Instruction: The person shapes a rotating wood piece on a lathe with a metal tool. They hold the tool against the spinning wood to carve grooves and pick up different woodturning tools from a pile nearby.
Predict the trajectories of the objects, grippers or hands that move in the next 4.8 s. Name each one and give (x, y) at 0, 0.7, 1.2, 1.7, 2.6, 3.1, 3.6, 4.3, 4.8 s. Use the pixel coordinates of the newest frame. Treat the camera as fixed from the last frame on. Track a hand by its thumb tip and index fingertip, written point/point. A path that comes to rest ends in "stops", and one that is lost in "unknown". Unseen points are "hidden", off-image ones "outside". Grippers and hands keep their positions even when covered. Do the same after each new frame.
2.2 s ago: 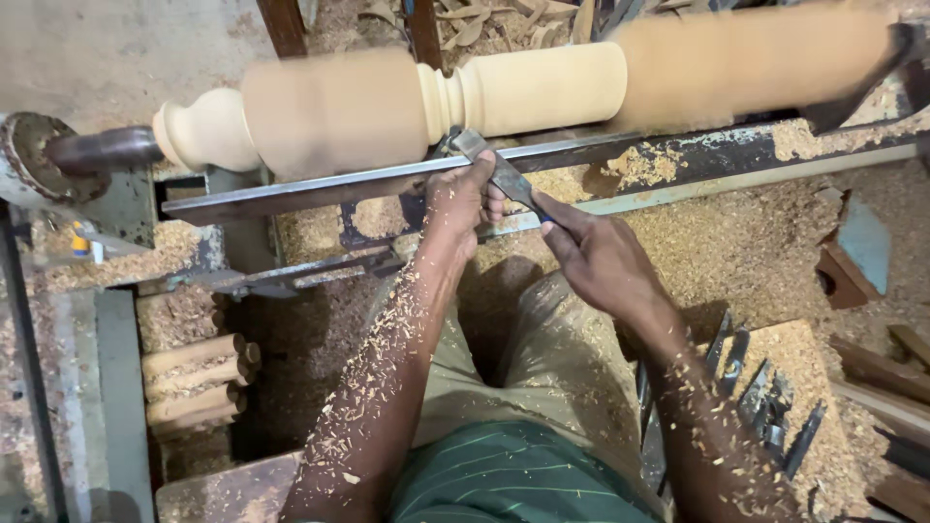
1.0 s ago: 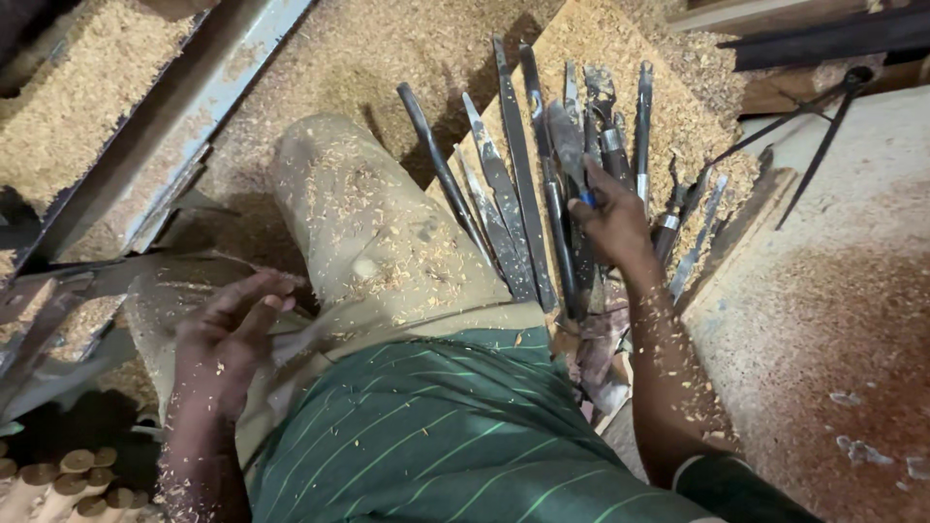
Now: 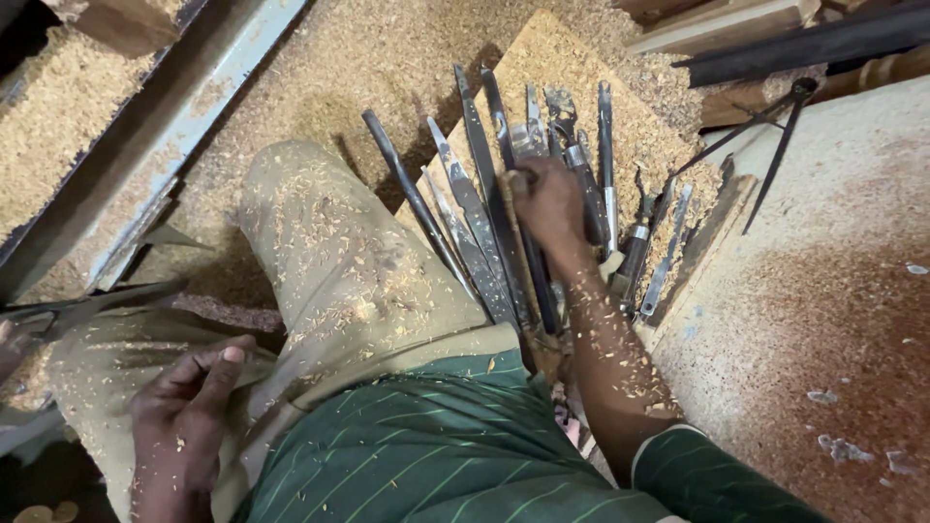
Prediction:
long flat pointed steel turning tool: (533, 116) (570, 120) (595, 122) (290, 185) (213, 192) (209, 213) (236, 156) (161, 248) (224, 173)
left hand: (233, 354)/(244, 345) (274, 330)/(285, 323) (392, 240)/(381, 220) (190, 134)/(203, 119) outside/(3, 51) outside/(0, 50) outside/(32, 47) outside outside/(56, 48)
right hand: (509, 171)/(512, 167) (536, 97)/(551, 95) (592, 47)/(595, 51) (336, 223)/(284, 157) (191, 255)/(147, 175) (179, 298)/(142, 193) (226, 213)/(174, 141) (125, 372)/(85, 225) (191, 259)/(143, 167)

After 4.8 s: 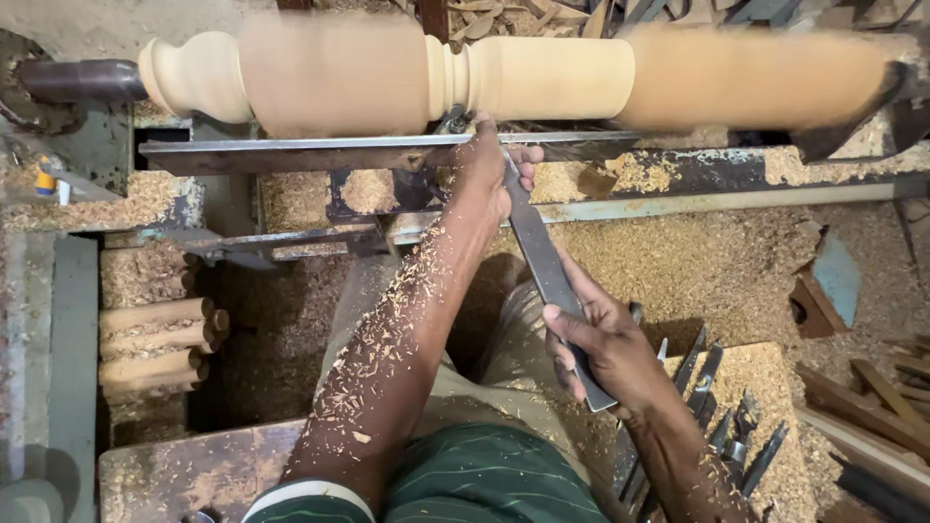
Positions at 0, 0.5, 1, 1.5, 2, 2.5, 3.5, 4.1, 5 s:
long flat pointed steel turning tool: (545, 264) (537, 262) (519, 269) (565, 252) (589, 241) (610, 244) (543, 335) (558, 382) (582, 263)
left hand: (479, 115)/(509, 136) (476, 112)/(508, 132) (472, 113)/(511, 147) (477, 113)/(525, 139) (484, 118)/(534, 146) (517, 128)/(550, 149) (511, 88)/(501, 90) (528, 305)/(524, 262) (549, 119)/(577, 143)
right hand: (546, 310)/(550, 242) (538, 311)/(546, 240) (513, 321)/(531, 252) (580, 303)/(572, 235) (622, 290)/(601, 227) (644, 296)/(631, 238) (547, 355)/(561, 314) (549, 431)/(575, 377) (606, 320)/(618, 266)

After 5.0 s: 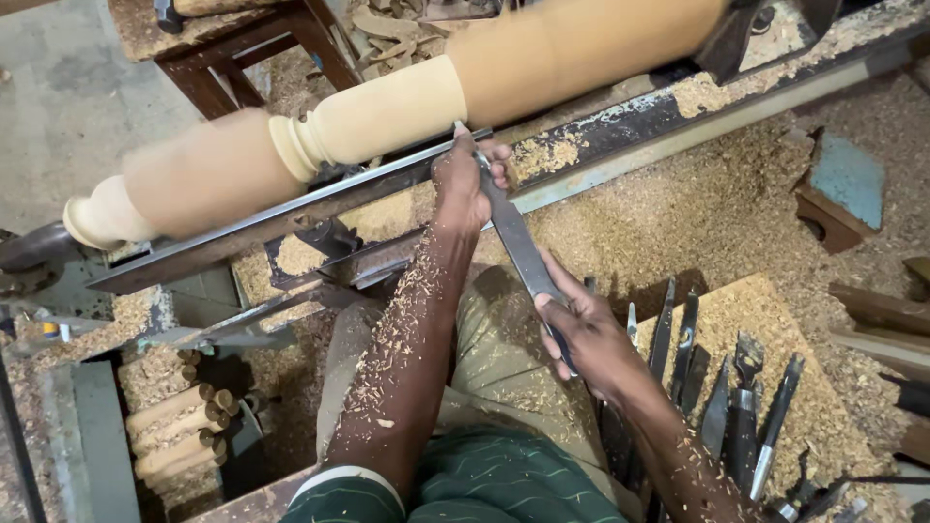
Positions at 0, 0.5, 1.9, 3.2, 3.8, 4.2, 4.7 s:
long flat pointed steel turning tool: (523, 254) (531, 254) (526, 262) (495, 267) (556, 251) (543, 257) (494, 266)
left hand: (461, 130)/(495, 143) (457, 130)/(492, 146) (453, 136)/(495, 151) (476, 126)/(488, 133) (473, 124)/(508, 137) (481, 127)/(506, 136) (489, 127)/(499, 130)
right hand: (540, 304)/(545, 248) (551, 301)/(553, 248) (540, 314)/(544, 254) (471, 323)/(509, 244) (564, 298)/(564, 234) (542, 311)/(552, 240) (461, 329)/(504, 247)

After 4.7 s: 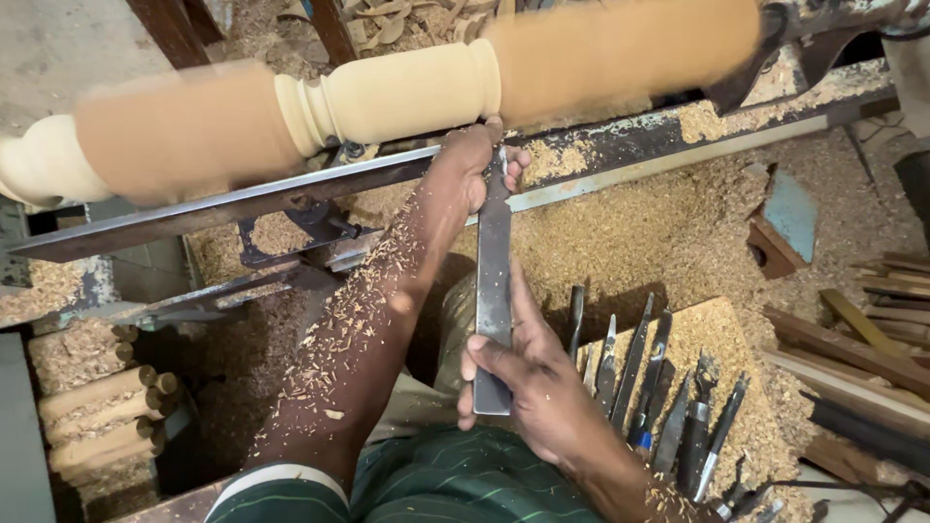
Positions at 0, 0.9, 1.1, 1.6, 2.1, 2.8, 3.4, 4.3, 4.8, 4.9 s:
long flat pointed steel turning tool: (493, 269) (529, 267) (514, 265) (526, 264) (545, 257) (493, 272) (566, 248) (513, 269) stops
left hand: (494, 120)/(503, 123) (470, 130)/(510, 155) (465, 127)/(499, 155) (452, 122)/(485, 141) (444, 128)/(482, 146) (452, 116)/(478, 140) (456, 122)/(490, 129) (463, 121)/(496, 148) stops
right hand: (474, 341)/(514, 255) (534, 320)/(541, 266) (516, 316)/(527, 260) (543, 313)/(552, 257) (573, 304)/(564, 245) (495, 337)/(520, 263) (591, 294)/(578, 227) (518, 333)/(538, 266) stops

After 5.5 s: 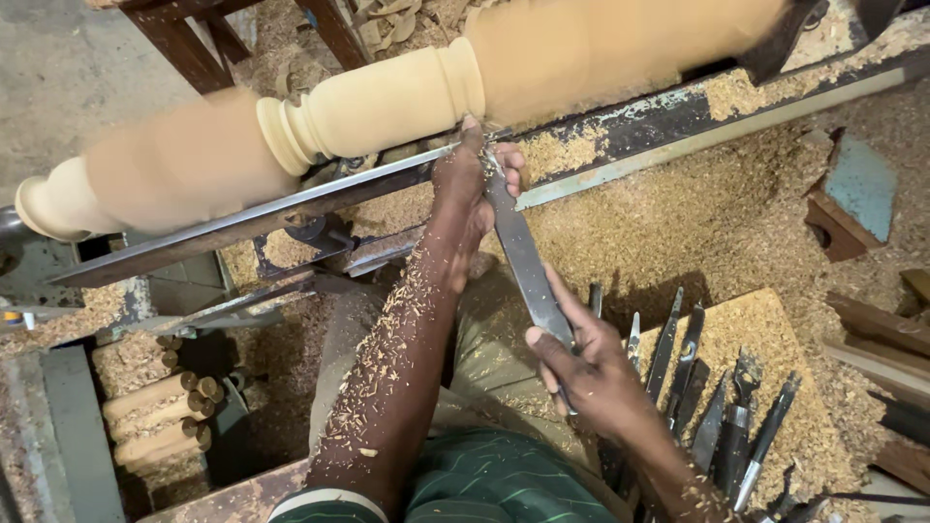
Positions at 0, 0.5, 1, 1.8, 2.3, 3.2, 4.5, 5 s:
long flat pointed steel turning tool: (527, 269) (561, 256) (519, 271) (554, 256) (526, 264) (524, 298) (491, 271) (538, 257)
left hand: (465, 118)/(510, 145) (461, 125)/(513, 142) (459, 124)/(502, 148) (454, 117)/(499, 136) (458, 126)/(502, 146) (477, 164)/(502, 178) (445, 117)/(483, 150) (439, 122)/(488, 142)
right hand: (530, 340)/(548, 264) (584, 317)/(578, 241) (523, 342)/(545, 269) (568, 315)/(568, 239) (538, 330)/(550, 264) (538, 361)/(548, 300) (493, 339)/(511, 272) (555, 313)/(557, 247)

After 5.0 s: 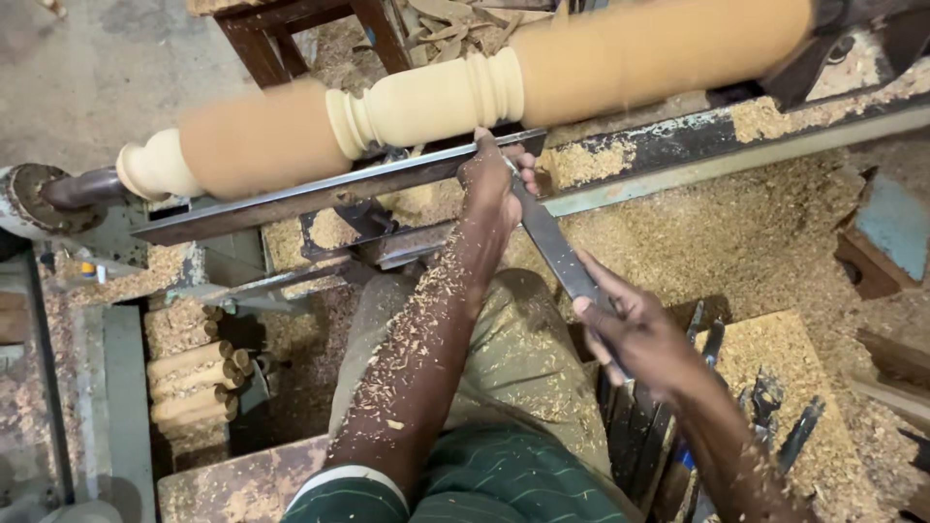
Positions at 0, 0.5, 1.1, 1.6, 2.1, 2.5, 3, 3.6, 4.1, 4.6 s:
long flat pointed steel turning tool: (561, 259) (539, 266) (517, 270) (544, 261) (556, 256) (555, 259) (569, 252) (571, 252) (559, 258) (588, 245)
left hand: (477, 131)/(521, 152) (474, 131)/(517, 156) (486, 126)/(519, 159) (478, 126)/(519, 150) (473, 130)/(496, 142) (470, 132)/(486, 142) (465, 138)/(502, 155) (467, 141)/(494, 156) (464, 139)/(489, 150) (462, 147)/(490, 150)
right hand: (574, 306)/(581, 247) (551, 324)/(560, 265) (518, 332)/(539, 272) (557, 314)/(565, 254) (572, 304)/(572, 242) (579, 307)/(579, 254) (599, 291)/(587, 242) (607, 295)/(592, 240) (595, 303)/(580, 242) (627, 271)/(608, 226)

